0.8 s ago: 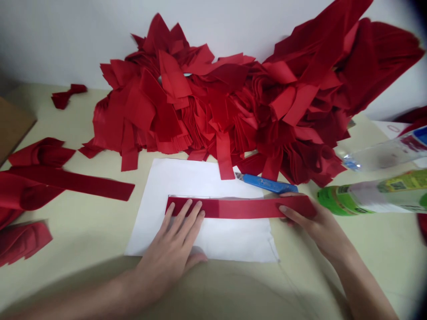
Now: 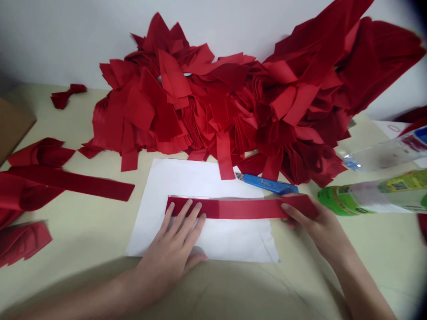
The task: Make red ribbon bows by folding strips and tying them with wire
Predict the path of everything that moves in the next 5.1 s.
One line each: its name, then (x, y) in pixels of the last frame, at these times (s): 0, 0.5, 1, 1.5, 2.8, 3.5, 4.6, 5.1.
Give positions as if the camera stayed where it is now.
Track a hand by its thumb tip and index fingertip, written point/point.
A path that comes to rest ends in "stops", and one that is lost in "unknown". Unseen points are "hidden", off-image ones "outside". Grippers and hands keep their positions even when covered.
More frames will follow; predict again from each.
red velvet ribbon strip: (240, 209) (240, 210) (241, 210) (240, 209) (209, 209) stops
right hand: (281, 203)/(283, 200) (284, 203)/(286, 198) (284, 203)/(283, 196) (273, 206)/(274, 194) (224, 218)/(216, 213) (243, 223)/(238, 216) (252, 223)/(247, 218) (222, 228)/(214, 219)

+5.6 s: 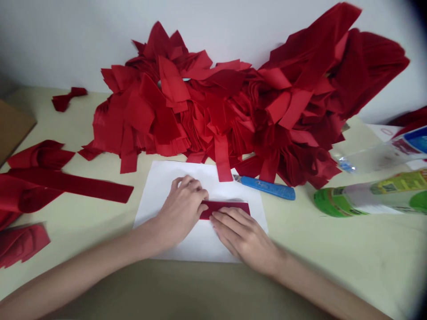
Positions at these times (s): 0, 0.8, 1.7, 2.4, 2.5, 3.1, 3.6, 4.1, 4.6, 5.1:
left hand: (205, 201)/(205, 205) (199, 205)/(205, 211) (205, 196)/(208, 203) (204, 215)/(209, 226) (201, 212)/(206, 222) (201, 206)/(203, 215) (200, 204)/(201, 213) (200, 209)/(200, 216) (199, 217)/(198, 224) (198, 213)/(197, 221)
right hand: (220, 226)/(211, 220) (215, 204)/(210, 208) (219, 198)/(216, 201) (218, 219)/(216, 224) (218, 215)/(215, 219) (218, 204)/(217, 210) (220, 201)/(220, 209) (217, 204)/(217, 208) (221, 216)/(219, 217) (218, 210)/(219, 213)

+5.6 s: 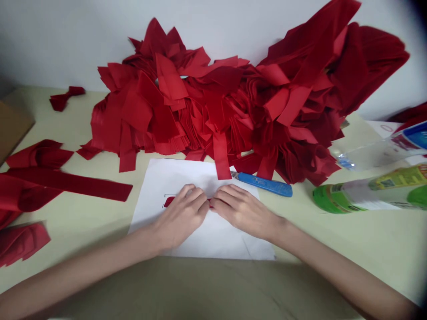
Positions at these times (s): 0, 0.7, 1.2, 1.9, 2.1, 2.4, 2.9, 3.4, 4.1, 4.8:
red velvet ribbon strip: (210, 205) (205, 209) (203, 211) (203, 207) (213, 200) (220, 207) (214, 213) (206, 194) (201, 188) (204, 196)
left hand: (203, 206)/(201, 212) (196, 206)/(194, 211) (192, 214)/(194, 217) (201, 206)/(203, 213) (163, 166)/(168, 168) (212, 208)/(216, 204) (213, 214)/(212, 207) (209, 194)/(207, 199) (200, 186)/(202, 190) (203, 193)/(204, 197)
right hand: (215, 207)/(216, 208) (212, 206)/(215, 211) (211, 217)/(211, 218) (207, 206)/(208, 210) (217, 203)/(216, 206) (223, 204)/(220, 216) (218, 211)/(216, 221) (221, 190)/(208, 209) (216, 212)/(216, 223) (299, 205)/(297, 203)

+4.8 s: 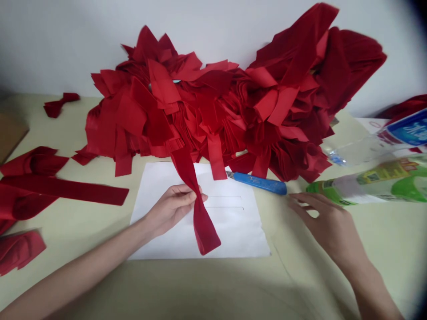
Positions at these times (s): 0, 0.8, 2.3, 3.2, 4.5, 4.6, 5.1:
red velvet ribbon strip: (198, 196) (205, 206) (202, 195) (203, 202) stops
green-labeled plastic bottle wound with wire: (366, 187) (358, 189) (349, 198) stops
thin gold wire: hidden (227, 206) (203, 195) (207, 194) hidden hidden hidden
left hand: (198, 193)/(198, 197) (205, 205)/(210, 206) (202, 196)/(200, 199) (204, 200)/(209, 201) (207, 200)/(206, 203) stops
right hand: (292, 202)/(291, 200) (237, 204)/(238, 211) (206, 195)/(210, 197) (216, 188)/(215, 194) (210, 198)/(209, 206) stops

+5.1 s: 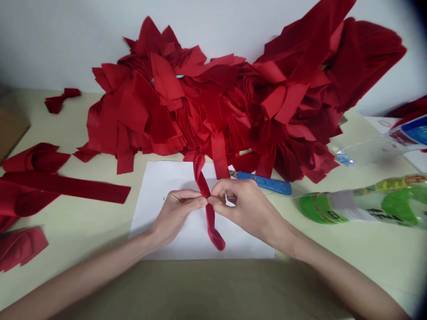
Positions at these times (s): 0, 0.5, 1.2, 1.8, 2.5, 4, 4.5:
red velvet ribbon strip: (208, 201) (208, 201) (204, 197) stops
green-labeled plastic bottle wound with wire: (364, 204) (364, 204) (375, 205) (387, 207) (394, 207) (374, 205) (374, 205)
left hand: (211, 199)/(210, 200) (211, 201)/(208, 198) (205, 197)/(207, 196) (205, 198)/(197, 194) (204, 195)/(193, 194) (205, 194)/(204, 194) (207, 194)/(206, 194)
right hand: (215, 199)/(216, 206) (213, 199)/(216, 205) (213, 190)/(220, 199) (214, 183)/(215, 191) (210, 189)/(212, 195) (213, 194)/(209, 201) (210, 194)/(209, 204)

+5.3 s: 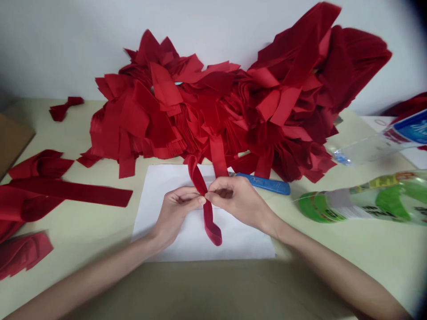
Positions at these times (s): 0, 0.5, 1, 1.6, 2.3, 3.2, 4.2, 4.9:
red velvet ribbon strip: (206, 198) (207, 200) (205, 198) (206, 211) (205, 234) (208, 252) (207, 221) (207, 201)
thin gold wire: hidden hidden (206, 198) (208, 210) (310, 216) (312, 215) hidden (212, 207)
left hand: (206, 197)/(205, 194) (208, 202)/(208, 195) (205, 198)/(204, 199) (207, 213)/(210, 203) unknown
right hand: (210, 195)/(209, 201) (212, 198)/(211, 202) (211, 196)/(211, 202) (215, 204)/(215, 210) (218, 225)/(215, 237) (218, 222)/(213, 233) (229, 221)/(221, 228) (223, 214)/(221, 219)

